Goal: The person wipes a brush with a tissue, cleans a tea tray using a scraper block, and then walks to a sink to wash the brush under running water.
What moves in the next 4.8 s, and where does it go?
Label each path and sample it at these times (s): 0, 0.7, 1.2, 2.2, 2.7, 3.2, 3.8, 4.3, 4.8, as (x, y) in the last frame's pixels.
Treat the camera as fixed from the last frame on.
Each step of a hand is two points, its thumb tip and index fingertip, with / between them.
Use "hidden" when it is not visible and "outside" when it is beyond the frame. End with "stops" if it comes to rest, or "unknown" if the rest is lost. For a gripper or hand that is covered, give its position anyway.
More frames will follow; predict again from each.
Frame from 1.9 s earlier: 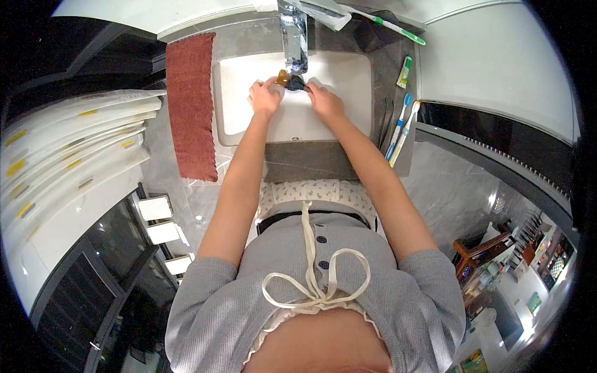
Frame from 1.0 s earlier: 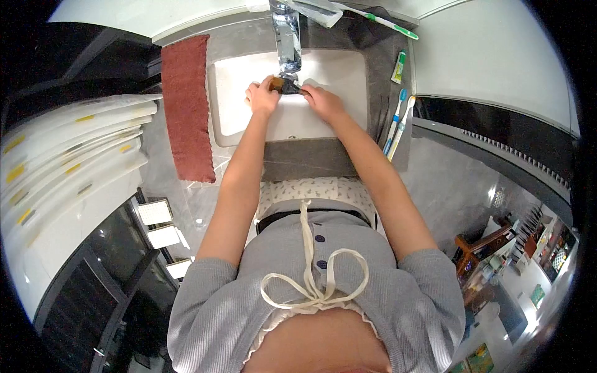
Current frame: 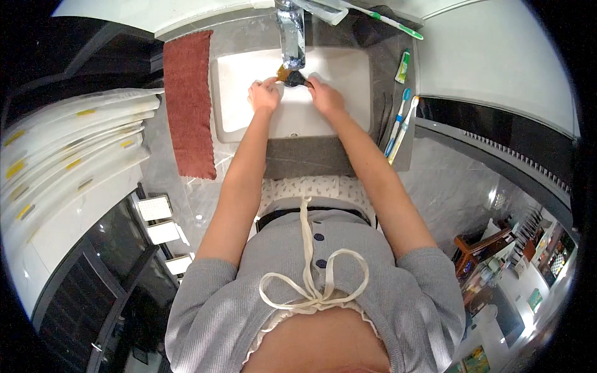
right hand: (311, 89)/(312, 83) (308, 94)/(306, 86) (310, 90)/(310, 84) (313, 88)/(313, 86) (302, 94)/(303, 94) (305, 93)/(306, 86) stops

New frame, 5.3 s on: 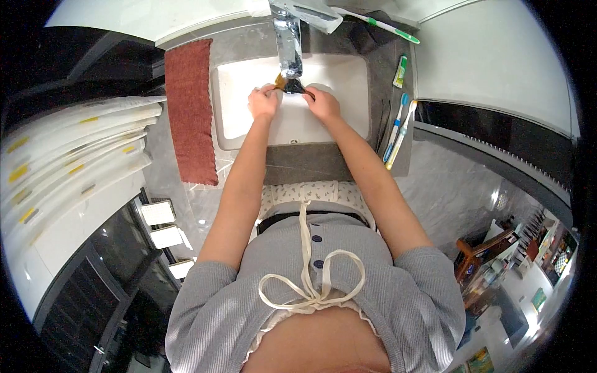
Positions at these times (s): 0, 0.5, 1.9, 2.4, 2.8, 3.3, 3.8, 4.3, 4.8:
black-handled brush with golden bristles: (293, 86) (293, 86) (295, 106) (293, 104) (300, 105) (312, 120) (307, 113) (289, 93) (288, 91)
left hand: (274, 93)/(274, 89) (272, 93)/(272, 91) (320, 23)/outside (325, 39)/(328, 12) (321, 36)/(327, 12) (317, 38)/(323, 19) (320, 55)/(327, 35) (268, 98)/(264, 88) (274, 92)/(274, 89)
right hand: (305, 95)/(308, 90) (305, 96)/(308, 91) (307, 113)/(309, 107) (305, 112)/(306, 106) (314, 113)/(316, 106) (328, 130)/(330, 121) (321, 124)/(323, 116) (300, 101)/(301, 94) (298, 100)/(300, 93)

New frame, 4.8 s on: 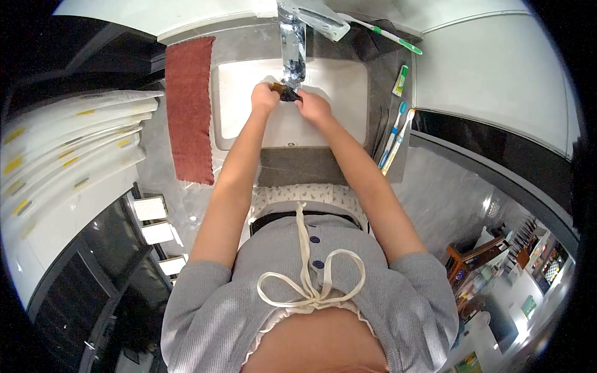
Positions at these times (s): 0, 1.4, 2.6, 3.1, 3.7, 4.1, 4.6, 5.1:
left hand: (274, 94)/(274, 90) (285, 99)/(275, 88) (272, 103)/(270, 93) (272, 95)/(269, 92) (276, 97)/(270, 96) (271, 100)/(269, 102) (274, 101)/(267, 105) (272, 101)/(265, 90)

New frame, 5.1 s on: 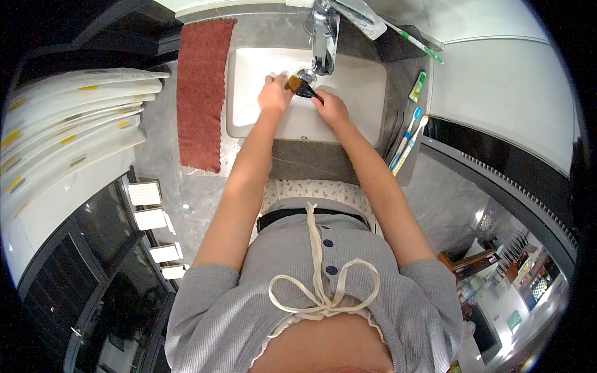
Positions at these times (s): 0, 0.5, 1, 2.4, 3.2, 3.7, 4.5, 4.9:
left hand: (288, 92)/(282, 80) (288, 89)/(289, 78) (287, 94)/(287, 85) (292, 91)/(289, 81) (292, 91)/(287, 73) (296, 88)/(293, 77) (292, 87)/(284, 71) (300, 88)/(298, 75)

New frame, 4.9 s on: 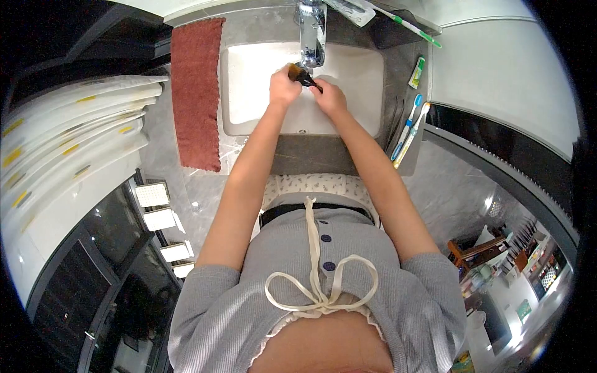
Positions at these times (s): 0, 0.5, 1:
right hand: (311, 88)/(314, 82) (310, 89)/(314, 83) (325, 87)/(328, 80)

